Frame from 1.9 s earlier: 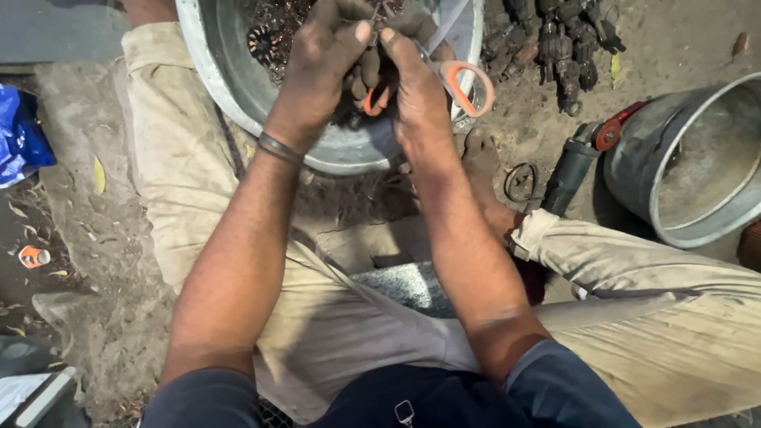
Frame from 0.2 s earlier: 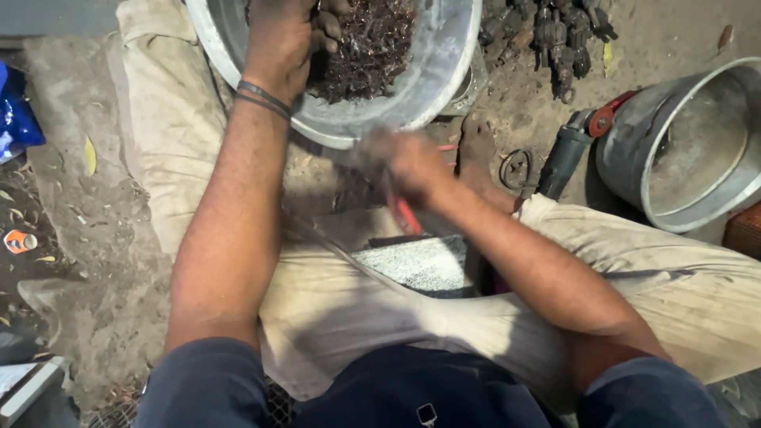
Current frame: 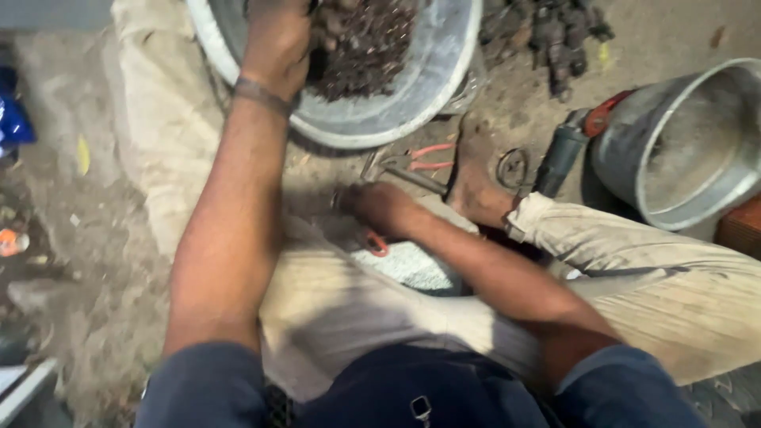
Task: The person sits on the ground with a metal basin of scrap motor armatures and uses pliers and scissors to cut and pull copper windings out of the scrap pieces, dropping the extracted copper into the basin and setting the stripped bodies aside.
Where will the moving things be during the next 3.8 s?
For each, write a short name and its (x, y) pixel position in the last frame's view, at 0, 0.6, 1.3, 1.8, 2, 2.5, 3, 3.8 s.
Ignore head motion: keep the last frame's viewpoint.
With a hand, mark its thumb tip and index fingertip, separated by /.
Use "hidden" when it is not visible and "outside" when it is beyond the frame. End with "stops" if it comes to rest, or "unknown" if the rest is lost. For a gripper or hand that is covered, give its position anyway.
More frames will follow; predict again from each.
orange-handled scissors: (373, 238) (365, 208) stops
pink-handled pliers: (414, 159) (417, 169) (422, 154) (404, 62) (420, 75) (446, 131) (447, 139) (496, 91)
small scrap motor armature: (316, 17) outside (350, 9) outside (370, 8) (400, 9) (355, 3) outside
left hand: outside outside (355, 17)/outside (367, 16)/outside (384, 26)/(367, 4) (400, 16)/(413, 11) outside outside
right hand: (354, 219)/(339, 207) (404, 182)/(408, 140) (408, 163)/(415, 144) (401, 87)/(411, 72) (412, 91)/(422, 74) (424, 124)/(424, 135) (417, 129)/(408, 141) (450, 122)/(444, 113)

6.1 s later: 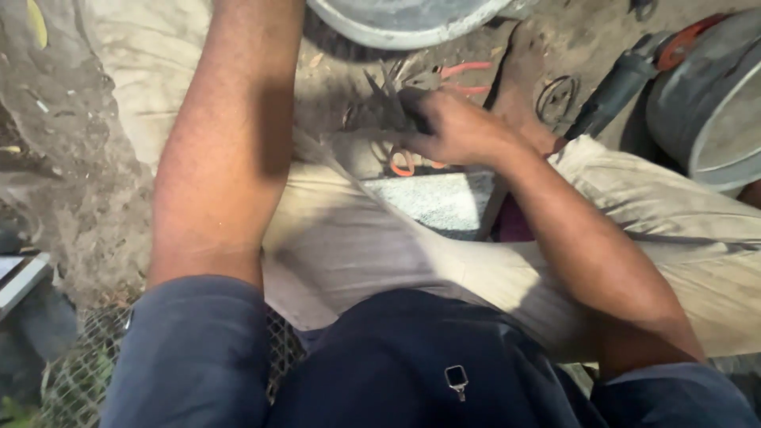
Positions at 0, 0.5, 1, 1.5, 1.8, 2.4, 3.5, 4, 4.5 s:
orange-handled scissors: (404, 137) outside outside outside outside outside outside outside outside
right hand: (403, 142)/(405, 120) outside outside outside outside outside outside outside outside

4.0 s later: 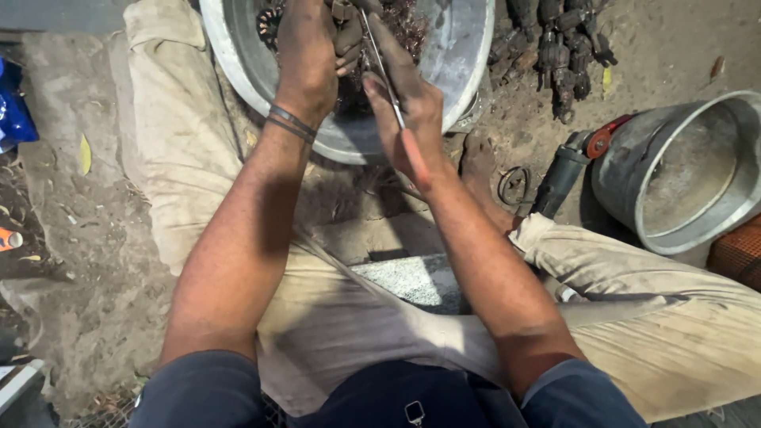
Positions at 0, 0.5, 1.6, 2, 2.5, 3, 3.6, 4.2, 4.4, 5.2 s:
orange-handled scissors: (398, 117) (428, 109) (427, 91) (396, 116) (370, 119) (353, 116) (416, 122) (417, 102) (439, 89) (398, 200)
small scrap motor armature: (342, 14) (353, 17) (363, 50) hidden hidden hidden (343, 27) (354, 21) (349, 21) (329, 21)
left hand: outside/(344, 15) outside/(370, 5) (363, 10)/(354, 27) unknown
right hand: (367, 80)/(381, 28) (383, 75)/(379, 43) (381, 62)/(379, 27) (377, 75)/(380, 54) (361, 74)/(363, 40) (341, 63)/(347, 22) (381, 79)/(377, 39) (378, 62)/(377, 23) (394, 67)/(396, 73) (375, 164)/(360, 132)

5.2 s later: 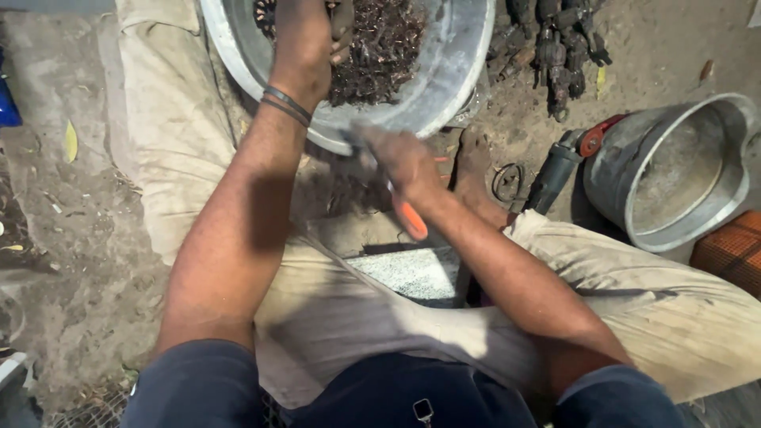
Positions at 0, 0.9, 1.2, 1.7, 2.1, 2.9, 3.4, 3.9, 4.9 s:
orange-handled scissors: (395, 196) (360, 185) stops
pink-handled pliers: (439, 163) (408, 178) (410, 183) (441, 112) (420, 72) (414, 66) (401, 46) (372, 49) (349, 59)
small scrap motor armature: (332, 14) outside outside outside (369, 2) outside outside outside hidden
left hand: outside/(338, 1) (378, 9)/outside (381, 7)/outside (373, 0)/outside (379, 8)/outside (383, 19)/outside outside outside outside
right hand: (373, 160)/(359, 127) (399, 186)/(407, 156) (400, 191)/(406, 177) (416, 142)/(434, 134) (411, 110)/(413, 102) (412, 101)/(421, 97) (384, 74)/(398, 93) (362, 75)/(361, 84) (331, 95)/(342, 113)

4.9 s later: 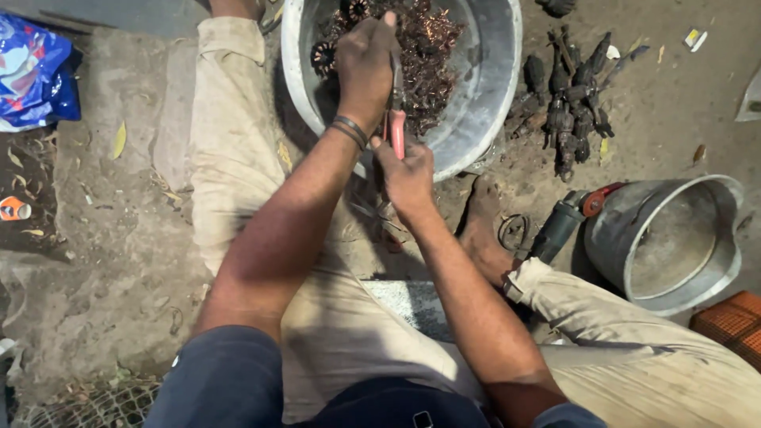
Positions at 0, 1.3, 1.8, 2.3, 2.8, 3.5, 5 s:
pink-handled pliers: (397, 113) (443, 110) (435, 110) (443, 104) (452, 100) (434, 109) (398, 117)
small scrap motor armature: hidden (400, 41) (402, 41) (413, 49) (414, 47) (419, 51) (398, 56)
left hand: (386, 17)/(388, 49) (383, 9)/(410, 46) (390, 8)/(419, 34) (410, 59)/(435, 33) (424, 60)/(435, 32) (431, 52)/(434, 35) (387, 32)/(403, 54)
right hand: (376, 141)/(383, 157) (423, 135)/(422, 142) (421, 155)/(419, 146) (434, 143)/(446, 135) (443, 138)/(455, 129) (423, 135)/(437, 149) (381, 146)/(387, 169)

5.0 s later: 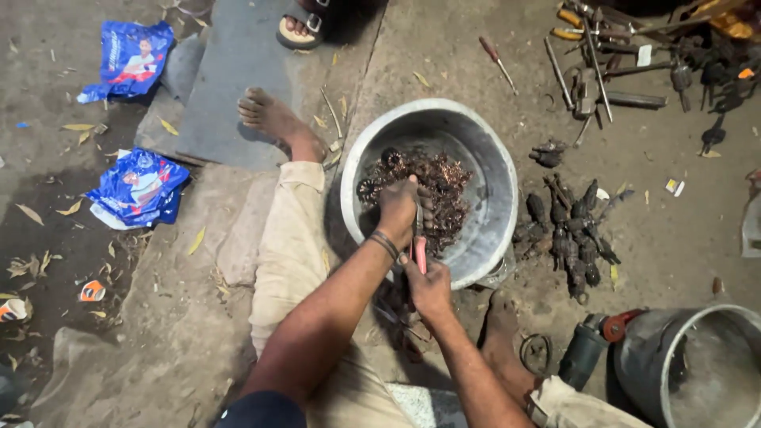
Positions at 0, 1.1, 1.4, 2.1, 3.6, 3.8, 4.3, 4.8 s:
pink-handled pliers: (420, 238) (462, 227) (463, 228) (462, 234) (457, 229) (457, 230) (442, 235) (439, 237)
small scrap motor armature: (421, 194) (434, 190) (439, 191) (434, 193) (443, 183) (443, 183) (431, 189) (426, 188)
left hand: (413, 178)/(425, 193) (433, 199)/(446, 181) (438, 201)/(448, 181) (439, 202)/(447, 184) (439, 181)/(446, 172) (441, 182)/(449, 174) (428, 179)/(430, 187) (426, 181)/(429, 179)
right hand: (405, 259)/(410, 280) (451, 257)/(459, 245) (454, 256)/(464, 241) (453, 258)/(463, 246) (445, 255)/(457, 246) (446, 255)/(459, 243) (433, 258)/(444, 257) (430, 261)/(440, 257)

